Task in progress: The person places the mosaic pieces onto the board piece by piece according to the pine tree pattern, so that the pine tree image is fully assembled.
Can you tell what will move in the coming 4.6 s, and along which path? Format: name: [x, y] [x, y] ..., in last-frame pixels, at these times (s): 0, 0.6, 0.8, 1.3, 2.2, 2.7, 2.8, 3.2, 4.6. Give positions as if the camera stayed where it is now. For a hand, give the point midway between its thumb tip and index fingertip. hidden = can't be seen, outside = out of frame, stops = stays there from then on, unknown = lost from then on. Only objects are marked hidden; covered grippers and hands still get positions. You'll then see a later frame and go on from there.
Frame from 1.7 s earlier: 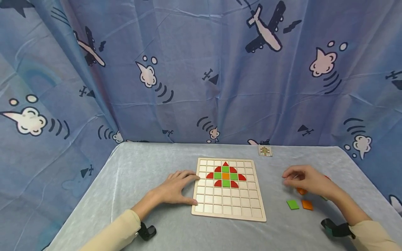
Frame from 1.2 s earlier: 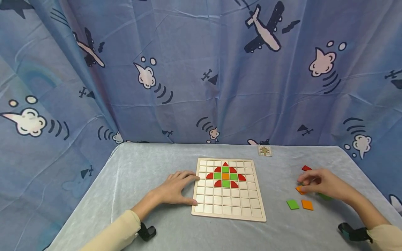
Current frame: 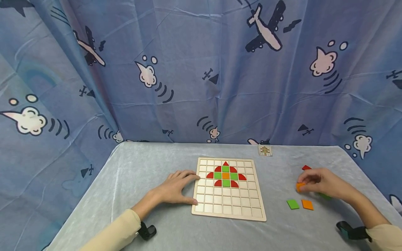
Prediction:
orange square tile: [300, 187] [283, 182] [276, 182] [263, 183] [238, 188] [229, 189] [227, 190] stops
right hand: [304, 186] [288, 181] [282, 180] [269, 182] [245, 187] [235, 188] [234, 188] [234, 189] [246, 187]

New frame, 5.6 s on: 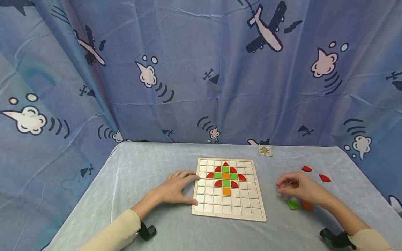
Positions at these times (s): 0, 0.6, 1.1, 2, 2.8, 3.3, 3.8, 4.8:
green square tile: [293, 204] [293, 204] [293, 204] [293, 202] [279, 196] [267, 193] [253, 190] [230, 188]
right hand: [282, 189] [294, 197] [295, 203] [297, 201] [285, 194] [272, 191] [260, 189] [236, 187]

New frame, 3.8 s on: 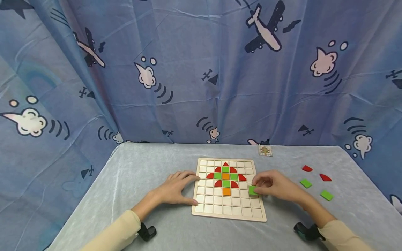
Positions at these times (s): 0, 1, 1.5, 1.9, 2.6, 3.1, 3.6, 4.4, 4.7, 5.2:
green square tile: [253, 190] [230, 188] [223, 189] [221, 189] [218, 191] stops
right hand: [260, 189] [236, 187] [230, 188] [227, 188] [225, 190] [226, 189] [238, 185] [285, 182] [301, 178] [308, 181]

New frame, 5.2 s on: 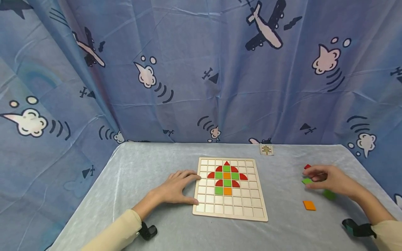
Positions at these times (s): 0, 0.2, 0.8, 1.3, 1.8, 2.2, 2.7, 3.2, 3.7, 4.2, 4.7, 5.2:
green square tile: [307, 182] [307, 182] [307, 182] [307, 182] [304, 182] [298, 183] [283, 185] [269, 188] [256, 189] [242, 189] [237, 192] [236, 192]
right hand: [310, 180] [310, 182] [311, 184] [310, 183] [309, 180] [302, 179] [289, 183] [275, 185] [263, 186] [248, 187] [244, 189] [244, 191]

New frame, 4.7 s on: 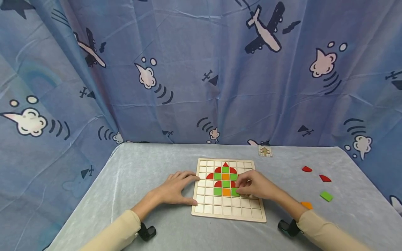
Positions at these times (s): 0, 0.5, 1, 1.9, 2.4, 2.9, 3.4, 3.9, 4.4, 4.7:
right hand: [242, 190] [242, 192] [252, 188] [289, 181] [310, 176] [318, 171] [314, 169] [309, 169] stops

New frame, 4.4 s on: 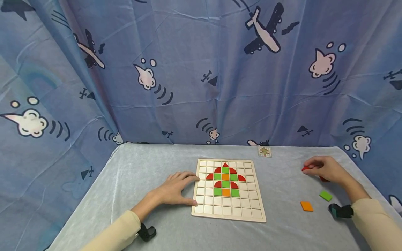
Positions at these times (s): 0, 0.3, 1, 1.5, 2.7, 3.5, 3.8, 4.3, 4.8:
red quarter-circle tile: [305, 168] [305, 169] [304, 171] [293, 175] [258, 179] [232, 182] [223, 185] [212, 190] [210, 191]
right hand: [309, 169] [310, 169] [311, 171] [300, 175] [263, 178] [239, 179] [230, 182] [219, 186] [216, 187]

